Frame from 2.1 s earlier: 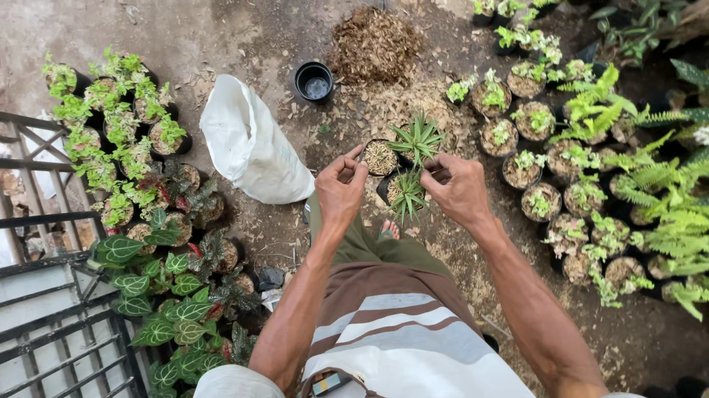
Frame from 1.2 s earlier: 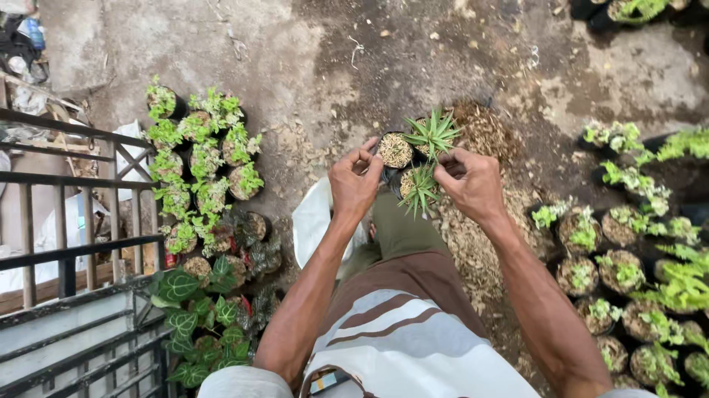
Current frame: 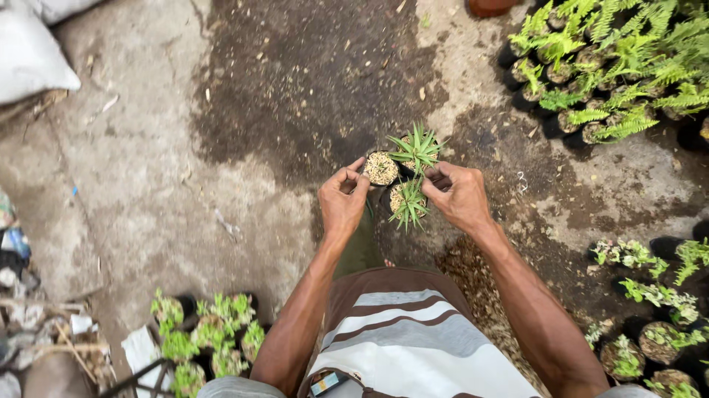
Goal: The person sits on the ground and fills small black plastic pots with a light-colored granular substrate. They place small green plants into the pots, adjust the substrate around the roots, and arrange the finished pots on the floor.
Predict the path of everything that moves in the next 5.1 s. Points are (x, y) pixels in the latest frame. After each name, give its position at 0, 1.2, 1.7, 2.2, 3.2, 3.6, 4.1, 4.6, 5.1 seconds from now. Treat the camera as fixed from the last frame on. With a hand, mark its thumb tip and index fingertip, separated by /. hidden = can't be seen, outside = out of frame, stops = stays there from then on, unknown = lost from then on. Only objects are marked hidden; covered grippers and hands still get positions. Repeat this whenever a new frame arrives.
small black pot with tiny seedling: (380, 169) outside outside outside outside outside outside stops
small black pot with larger spiky succulent: (417, 150) outside outside outside outside outside outside outside outside
small black pot with compact spiky succulent: (407, 202) outside outside outside outside outside outside stops
left hand: (364, 176)/(365, 183) outside outside outside outside outside outside stops
right hand: (429, 180)/(426, 175) outside outside outside outside outside outside outside outside

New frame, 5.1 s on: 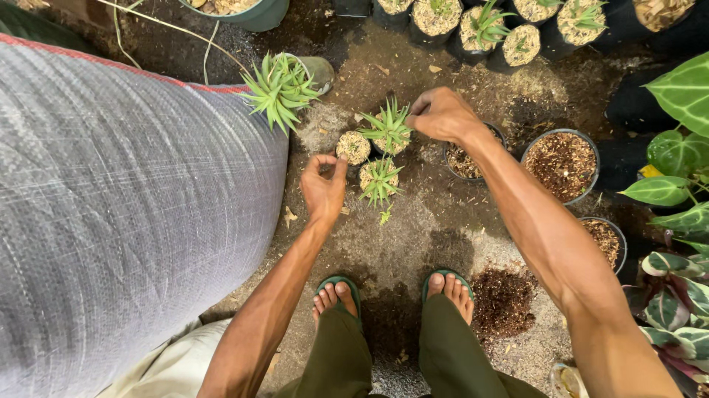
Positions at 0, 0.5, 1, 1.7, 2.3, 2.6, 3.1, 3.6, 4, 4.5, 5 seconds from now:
small black pot with tiny seedling: (353, 148) (354, 150) (357, 144) (359, 137) (379, 117) (382, 112) (381, 115) (381, 114) (387, 110) (418, 103) (428, 103)
small black pot with larger spiky succulent: (389, 130) (392, 132) (394, 131) (448, 79) (579, 84) (611, 76) (609, 64) (605, 69) stops
wide gray-rimmed pot of dark soil: (561, 166) (561, 166) (561, 166) (561, 166) (561, 166) (561, 166) (561, 166) (561, 166) (559, 167) (558, 183) (563, 191)
left hand: (343, 161)/(338, 166) (342, 163)/(343, 167) (346, 155)/(344, 163) (344, 149)/(342, 154) (357, 129)/(356, 134) (359, 124)/(357, 130) (361, 130)/(360, 132) (361, 127)/(361, 131) (363, 122)/(362, 127) (387, 112)/(384, 119) (396, 112)/(394, 117)
right hand: (409, 126)/(412, 121) (417, 127)/(415, 124) (423, 123)/(418, 124) (481, 92)/(474, 94) (608, 102)/(598, 99) (620, 105)/(617, 99) (601, 85)/(592, 85) (578, 97)/(576, 98) (576, 138)/(555, 121) (587, 158)/(551, 142) (580, 148)/(556, 131)

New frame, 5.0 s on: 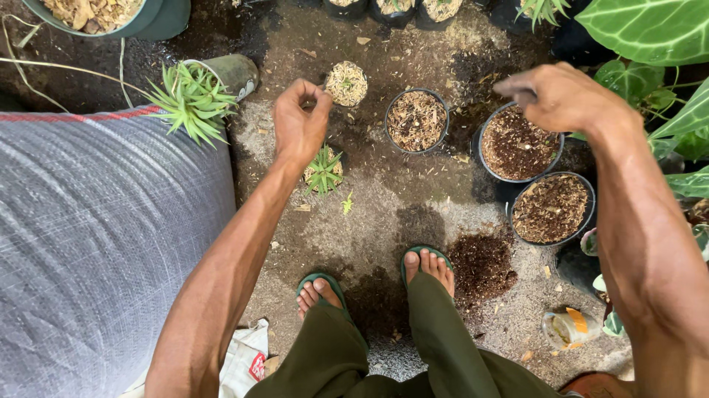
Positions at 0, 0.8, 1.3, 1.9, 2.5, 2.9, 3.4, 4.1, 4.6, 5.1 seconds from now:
small black pot with tiny seedling: (347, 84) (381, 80) (409, 75) (450, 61) (472, 35) (478, 22) (482, 14) stops
small black pot with compact spiky succulent: (323, 170) (323, 170) (323, 170) (323, 170) (323, 170) (323, 170) (323, 170) (322, 171) (319, 164) (288, 53)
black pot of soil and husks: (417, 121) (427, 144) stops
left hand: (324, 98)/(323, 105) (356, 88)/(355, 95) (385, 84)/(385, 91) (428, 71)/(425, 77) (454, 49)/(451, 54) (453, 40)/(449, 46) (355, 29)/(358, 39) (300, 135)/(300, 151) (293, 130)/(304, 160) (256, 98)/(270, 87)
right hand: (522, 98)/(496, 84) (451, 117)/(431, 113) (439, 117)/(430, 110) (472, 61)/(473, 69) (489, 56)/(494, 50) (478, 49)/(475, 46) (461, 47)/(467, 31) (345, 172)/(352, 170) (346, 164)/(348, 166) (321, 55)/(318, 61)

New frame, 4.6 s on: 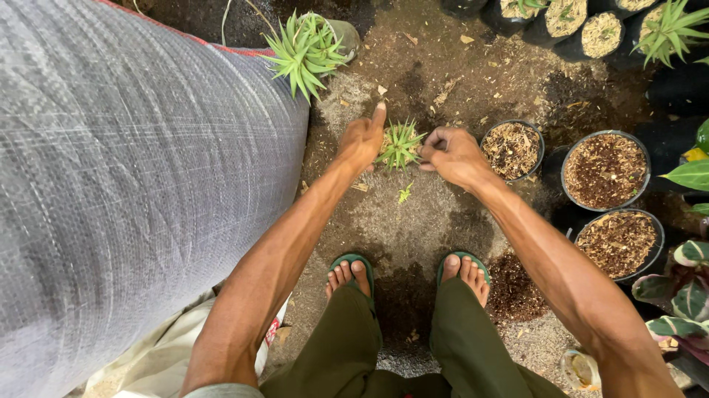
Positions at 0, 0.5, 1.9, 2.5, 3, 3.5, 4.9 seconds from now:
small black pot with compact spiky succulent: (399, 145) (407, 29) outside outside stops
potted succulent with long flower stalk: (308, 52) (308, 52) (308, 52) (308, 52) (344, 70) (367, 98) (392, 102)
left hand: (383, 106)/(381, 139) (364, 65)/(370, 59) (383, 32)/(365, 17) (340, 101)/(315, 88) (350, 120)/(326, 92) (358, 130)/(343, 109) (374, 128)/(372, 109)
right hand: (424, 151)/(424, 154) (436, 39)/(431, 44) (399, 19)/outside (358, 73)/(330, 15) (363, 105)/(370, 60) (383, 133)/(391, 79) (391, 156)/(426, 99)

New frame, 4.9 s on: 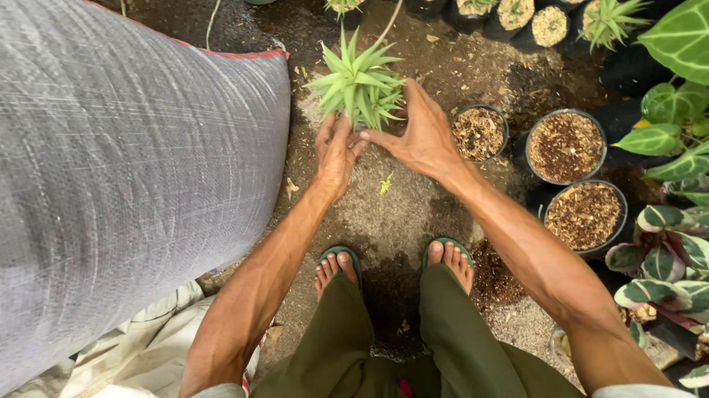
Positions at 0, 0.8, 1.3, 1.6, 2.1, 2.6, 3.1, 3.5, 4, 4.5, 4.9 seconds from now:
black pot of soil and husks: (480, 133) (473, 159) (483, 166) stops
potted succulent with long flower stalk: (360, 86) (376, 91) (362, 92) (375, 80) (431, 132) outside outside hidden hidden hidden hidden
left hand: (348, 114)/(348, 101) (363, 119)/(357, 104) (345, 119)/(343, 104) (351, 104)/(349, 86) (392, 168)/(366, 118) outside/(471, 276) outside unknown
right hand: (364, 139)/(393, 85) (452, 182)/(464, 131) (403, 142)/(396, 139) (415, 90)/(402, 75) (579, 84)/(518, 37) unknown

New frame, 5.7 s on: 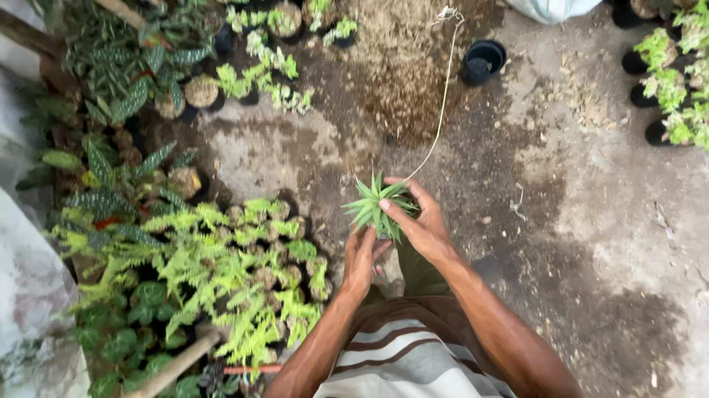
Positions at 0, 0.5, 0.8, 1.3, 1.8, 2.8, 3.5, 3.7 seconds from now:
potted succulent with long flower stalk: (380, 206) (388, 13) outside outside outside outside outside outside
left hand: (371, 229)/(368, 220) (377, 52)/(375, 58) outside outside outside outside outside outside
right hand: (383, 204)/(386, 182) outside outside outside outside outside outside outside

